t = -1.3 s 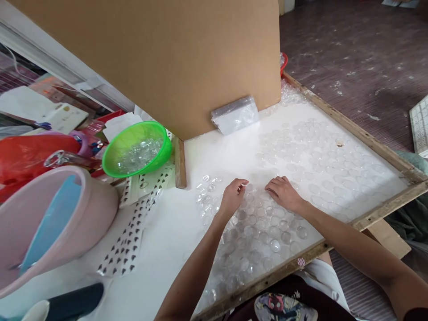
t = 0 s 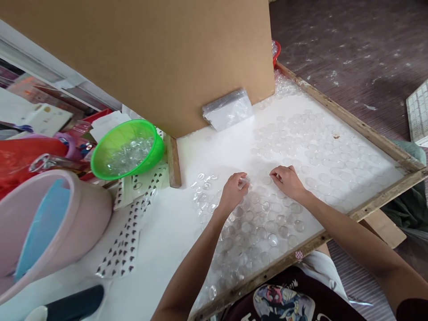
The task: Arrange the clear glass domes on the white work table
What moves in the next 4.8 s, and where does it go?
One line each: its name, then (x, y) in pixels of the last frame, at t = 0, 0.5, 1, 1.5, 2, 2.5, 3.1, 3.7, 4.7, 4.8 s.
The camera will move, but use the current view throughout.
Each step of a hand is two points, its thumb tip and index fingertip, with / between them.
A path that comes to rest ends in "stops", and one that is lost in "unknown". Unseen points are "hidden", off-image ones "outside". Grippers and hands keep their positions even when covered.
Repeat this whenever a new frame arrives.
left hand: (246, 184)/(247, 176) (251, 188)/(251, 181) (249, 186)/(250, 179) (242, 180)/(246, 179) (247, 179)/(252, 172) (246, 168)/(250, 160) (253, 179)/(255, 182) (253, 182)/(256, 177) (254, 155)/(247, 142) (253, 151)/(246, 139)

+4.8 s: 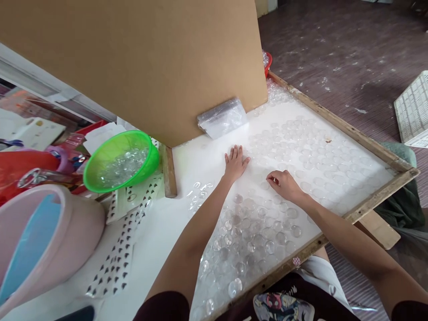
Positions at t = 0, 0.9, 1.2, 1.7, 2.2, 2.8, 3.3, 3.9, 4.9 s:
left hand: (249, 158)/(242, 146) (244, 165)/(230, 154) (245, 162)/(233, 154) (257, 184)/(262, 179) (250, 172)/(255, 168) (255, 183)/(257, 174) (253, 188)/(258, 182) (248, 183)/(251, 176) (245, 203)/(245, 192)
right hand: (270, 180)/(268, 184) (270, 180)/(268, 184) (270, 180)/(269, 184) (266, 190)/(262, 189) (272, 180)/(269, 178) (279, 167)/(279, 160) (267, 183)/(263, 179) (272, 177)/(268, 177) (256, 211)/(251, 203)

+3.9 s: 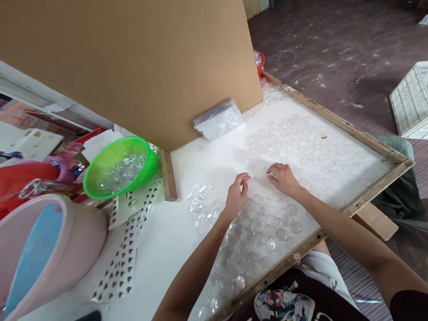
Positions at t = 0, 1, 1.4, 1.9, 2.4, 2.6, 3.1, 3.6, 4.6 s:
clear glass dome: hidden (239, 198) (237, 196) (233, 193) (230, 194) (228, 188) hidden hidden hidden
clear glass dome: hidden hidden hidden hidden hidden hidden (251, 199) (241, 192) hidden
left hand: (246, 182)/(249, 175) (244, 203)/(244, 191) (241, 195)/(243, 189) (237, 197)/(238, 187) (233, 193)/(235, 187) (229, 191)/(231, 182) (252, 204)/(256, 194) (241, 196)/(244, 187) (248, 202)/(248, 192)
right hand: (269, 176)/(266, 175) (255, 210)/(250, 202) (258, 200)/(254, 200) (256, 199)/(252, 197) (258, 193)/(255, 192) (259, 191)/(256, 191) stops

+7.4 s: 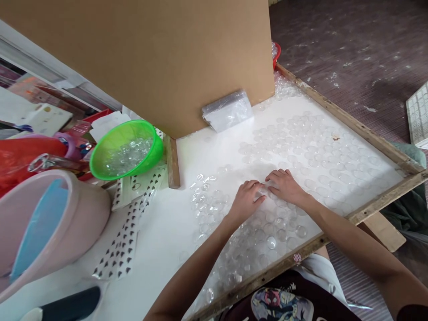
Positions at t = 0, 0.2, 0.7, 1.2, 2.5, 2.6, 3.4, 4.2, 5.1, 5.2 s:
clear glass dome: hidden (266, 184) (273, 173) (308, 148) (293, 161) (290, 162) (281, 171) hidden hidden hidden
left hand: (262, 194)/(264, 188) (262, 192)/(264, 195) (249, 185)/(248, 184) (280, 183)/(281, 167) (288, 198)/(289, 191) (285, 196)/(287, 193) (274, 186)/(278, 180) (259, 193)/(262, 187) (287, 198)/(293, 194) (285, 195)/(291, 193)
right hand: (270, 186)/(265, 184) (270, 186)/(266, 184) (275, 174)/(271, 175) (310, 147)/(304, 148) (294, 162)/(291, 164) (292, 162)/(289, 165) (283, 172)/(280, 175) (278, 177)/(275, 181) (294, 161)/(291, 162) (293, 161)/(290, 163)

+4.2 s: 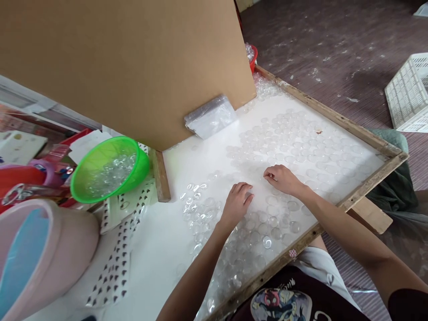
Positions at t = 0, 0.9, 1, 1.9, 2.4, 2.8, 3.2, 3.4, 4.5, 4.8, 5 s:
left hand: (251, 194)/(254, 188) (278, 196)/(284, 191) (276, 194)/(282, 190) (275, 195)/(273, 176) (256, 195)/(251, 178) (241, 205)/(239, 191) (236, 205)/(235, 193) (236, 201)/(238, 194) (232, 198)/(236, 190) (215, 190)/(206, 180) (222, 192)/(217, 179)
right hand: (268, 176)/(265, 181) (280, 158)/(278, 160) (280, 159)/(278, 161) (281, 157)/(278, 159) (260, 187)/(258, 189) (260, 184)/(258, 188) (259, 185)/(256, 189) (253, 187)/(251, 190) (249, 203)/(248, 203) (248, 205)/(245, 206) (253, 192)/(251, 194)

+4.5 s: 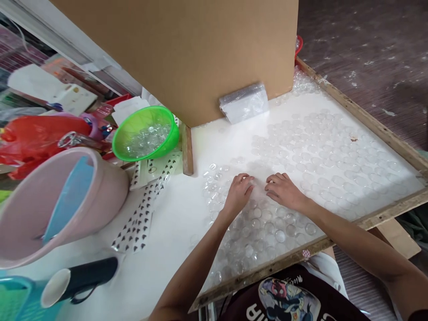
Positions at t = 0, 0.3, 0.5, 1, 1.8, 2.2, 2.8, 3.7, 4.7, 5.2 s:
left hand: (251, 186)/(256, 179) (235, 175)/(228, 163) (242, 177)/(239, 165) (240, 177)/(242, 171) (236, 173)/(240, 171) (220, 167)/(218, 158) (210, 175)/(212, 169) (213, 188)/(216, 180) (209, 182)/(214, 176) (212, 181)/(218, 172)
right hand: (267, 194)/(266, 194) (266, 195)/(262, 195) (273, 184)/(270, 186) (270, 186)/(267, 188) (273, 181)/(271, 184) (277, 177)/(274, 179) (279, 174)/(277, 178) (236, 188)/(225, 190) (225, 181)/(217, 183) (229, 171)/(222, 171)

